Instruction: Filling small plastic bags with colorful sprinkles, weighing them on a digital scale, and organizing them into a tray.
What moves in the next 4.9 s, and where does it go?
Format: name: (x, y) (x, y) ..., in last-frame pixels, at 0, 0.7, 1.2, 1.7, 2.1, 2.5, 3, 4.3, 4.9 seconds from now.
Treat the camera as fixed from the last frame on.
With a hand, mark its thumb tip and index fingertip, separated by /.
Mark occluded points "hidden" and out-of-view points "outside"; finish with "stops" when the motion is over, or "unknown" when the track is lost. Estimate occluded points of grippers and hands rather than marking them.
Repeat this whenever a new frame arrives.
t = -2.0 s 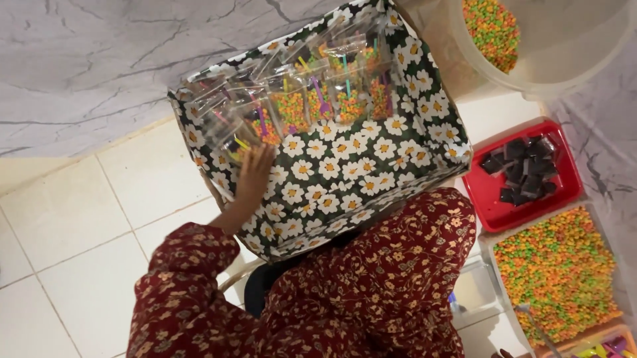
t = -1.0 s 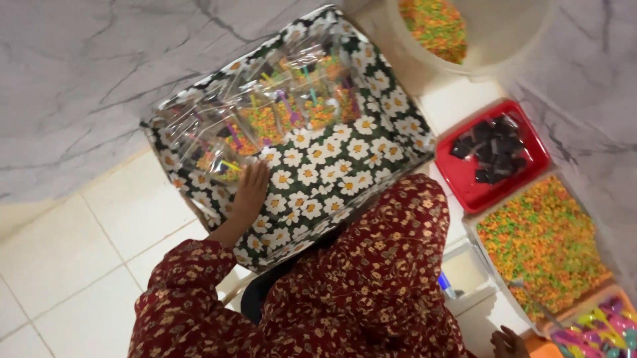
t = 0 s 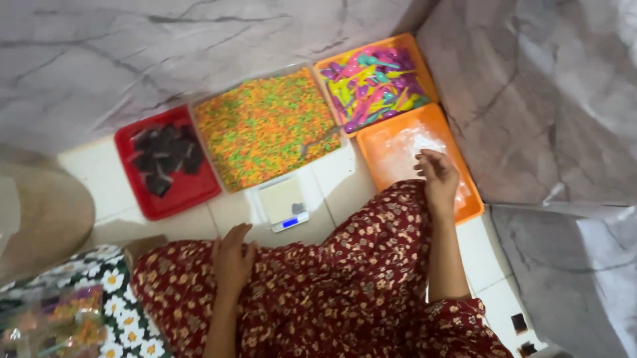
clear zip bag: hidden (408, 152) (422, 148) (359, 206) (331, 216) (320, 225) (318, 230) (350, 124) (353, 125)
left hand: (255, 243)/(252, 226) (280, 237)/(275, 225) (333, 218)/(332, 204) (361, 199)/(347, 170) (334, 216)/(327, 190) (321, 241)/(322, 199) (326, 269)/(318, 206) (365, 137)/(355, 104) (363, 138)/(358, 102)
right hand: (423, 160)/(423, 152) (415, 155)/(435, 126) (443, 147)/(451, 136) (374, 204)/(384, 181) (340, 219)/(339, 214) (331, 215)/(338, 219) (346, 227)/(344, 227) (365, 105)/(363, 98) (370, 102)/(363, 103)

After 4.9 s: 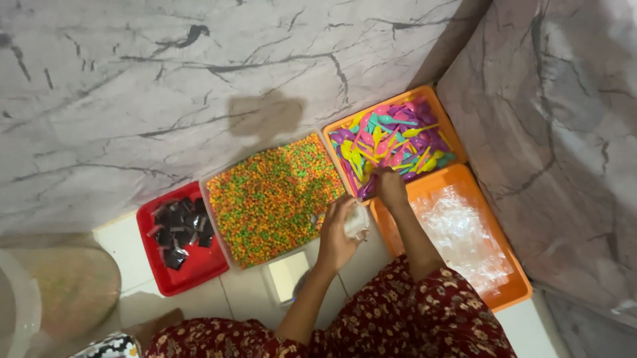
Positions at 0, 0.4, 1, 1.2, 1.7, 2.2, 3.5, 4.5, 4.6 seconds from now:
clear zip bag: (355, 221) (343, 239) (298, 314) (296, 335) (274, 312) (254, 297) (256, 240) (233, 258) (237, 256)
pink plastic spoon: hidden (382, 196) (299, 327) (290, 343) (274, 310) (252, 294) hidden (230, 257) (234, 256)
metal spoon: (317, 218) (317, 218) (317, 218) (317, 218) (317, 218) (330, 220) (301, 198) (302, 227) (305, 226)
left hand: (368, 235)/(359, 199) (354, 254)/(344, 223) (321, 338)/(305, 289) outside/(310, 310) (297, 325)/(280, 294) (275, 304)/(256, 278) (276, 246)/(247, 216) (262, 260)/(226, 235) (265, 260)/(227, 233)
right hand: (379, 177)/(371, 176) (395, 200)/(398, 198) (327, 317)/(319, 317) (291, 341)/(295, 343) (330, 275)/(320, 272) (347, 214)/(345, 207) (330, 174)/(327, 171) (309, 215)/(307, 211) (316, 213)/(315, 208)

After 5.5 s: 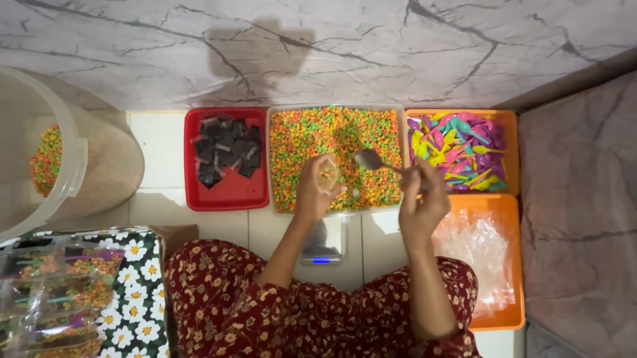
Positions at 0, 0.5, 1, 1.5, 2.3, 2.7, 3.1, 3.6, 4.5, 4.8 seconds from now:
clear zip bag: (326, 176) (303, 191) (328, 179) (327, 178) (339, 209) (323, 233) (336, 238) (328, 245) stops
pink plastic spoon: hidden hidden hidden (324, 177) (342, 211) (325, 228) (336, 243) (328, 250) stops
metal spoon: (383, 165) (364, 184) (369, 173) (401, 175) (379, 190) stops
left hand: (347, 189)/(330, 155) (328, 205)/(304, 170) (342, 191)/(330, 155) (347, 181)/(334, 150) (339, 196)/(339, 179) (311, 218)/(326, 196) (268, 237)/(266, 221) (274, 245)/(272, 228) (281, 251)/(274, 247) (281, 251)/(275, 247)
right hand: (414, 169)/(415, 157) (379, 179)/(378, 172) (400, 165)/(405, 147) (428, 181)/(432, 165) (360, 207)/(370, 176) (341, 233)/(340, 227) (362, 238)/(365, 236) (375, 237)/(385, 228) stops

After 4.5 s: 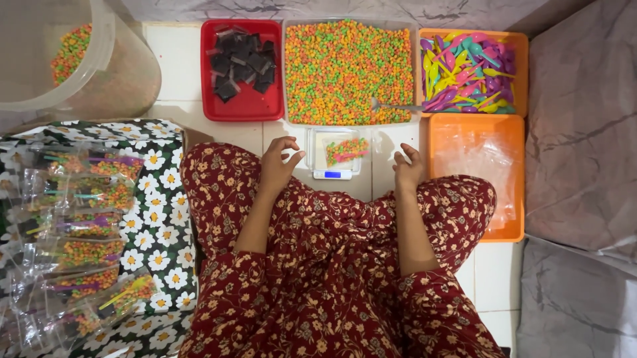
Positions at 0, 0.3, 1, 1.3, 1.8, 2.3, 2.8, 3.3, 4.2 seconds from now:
clear zip bag: (348, 150) (348, 150) (351, 147) (336, 141) (255, 88) (223, 65) (229, 66) (234, 72) (329, 135)
small dark sachet: hidden hidden hidden hidden hidden hidden hidden (223, 74) (325, 136)
left hand: (304, 152)/(297, 150) (304, 152)/(298, 149) (305, 152)/(302, 147) (304, 155)/(302, 146) (236, 90)/(230, 82) (227, 85)/(227, 80) (224, 81)/(224, 79) (238, 76)/(229, 75) (334, 145)/(328, 140)
right hand: (397, 153)/(403, 145) (396, 153)/(402, 145) (373, 155)/(382, 149) (363, 153)/(367, 150) (304, 110)/(306, 106) (275, 90)/(274, 86) (276, 91)/(274, 87) (277, 93)/(275, 91) (343, 147)/(348, 147)

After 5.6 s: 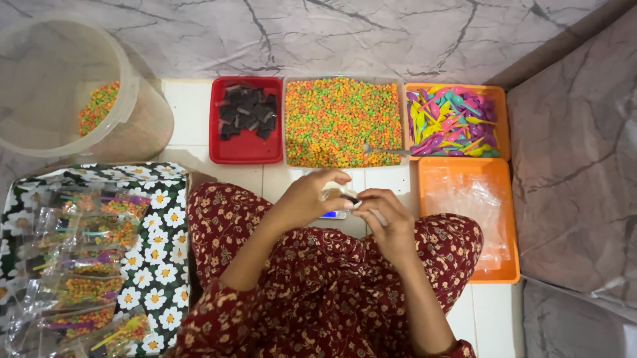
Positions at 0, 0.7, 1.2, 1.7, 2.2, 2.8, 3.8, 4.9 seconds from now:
clear zip bag: (345, 202) (358, 203) (361, 211) (364, 220) (363, 221) (361, 223) (300, 227) (316, 229)
small dark sachet: (348, 200) (359, 204) (364, 211) (364, 214) (364, 217) hidden hidden (316, 227)
left hand: (348, 208)/(347, 182) (350, 198)/(361, 187) (367, 215)/(370, 194) (363, 214)/(365, 205) (359, 211)/(359, 203) (361, 216)/(358, 202) (297, 230)/(293, 217) (306, 234)/(308, 216)
right hand: (358, 209)/(359, 210) (363, 215)/(360, 203) (377, 222)/(372, 206) (375, 219)/(388, 199) (371, 215)/(384, 195) (367, 216)/(387, 197) (322, 225)/(326, 214) (336, 240)/(328, 223)

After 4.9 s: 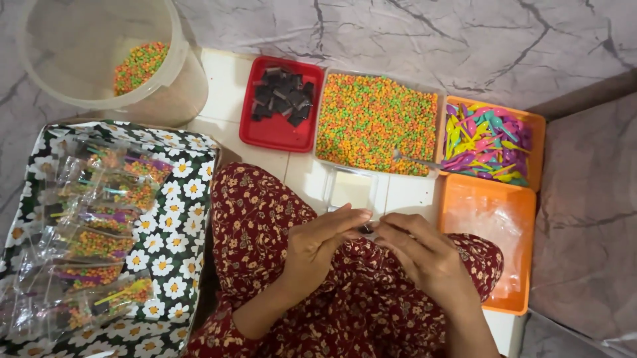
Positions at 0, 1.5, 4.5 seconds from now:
clear zip bag: (365, 231) (384, 236) (86, 306)
left hand: (353, 234)/(362, 216) (376, 240)/(378, 226) (126, 293)/(122, 269)
right hand: (382, 245)/(378, 227) (391, 242)/(414, 222) unknown

